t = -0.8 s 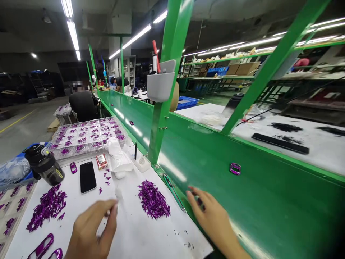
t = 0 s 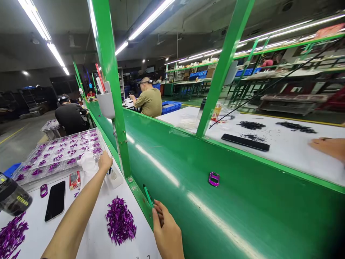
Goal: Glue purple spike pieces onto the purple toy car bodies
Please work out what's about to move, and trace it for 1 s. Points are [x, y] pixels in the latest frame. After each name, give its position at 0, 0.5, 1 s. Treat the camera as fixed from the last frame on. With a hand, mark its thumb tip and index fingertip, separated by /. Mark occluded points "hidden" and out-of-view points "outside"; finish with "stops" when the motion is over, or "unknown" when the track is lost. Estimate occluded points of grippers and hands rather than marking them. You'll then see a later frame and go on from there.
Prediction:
green utility knife: [149, 197] [169, 200] [173, 210]
black pointed tool: [111, 164] [98, 144] [82, 165]
left hand: [113, 157]/[108, 155] [101, 142]/[101, 142] [75, 165]/[80, 169]
right hand: [154, 207]/[153, 202] [154, 203]/[166, 203] [136, 196]/[144, 194]

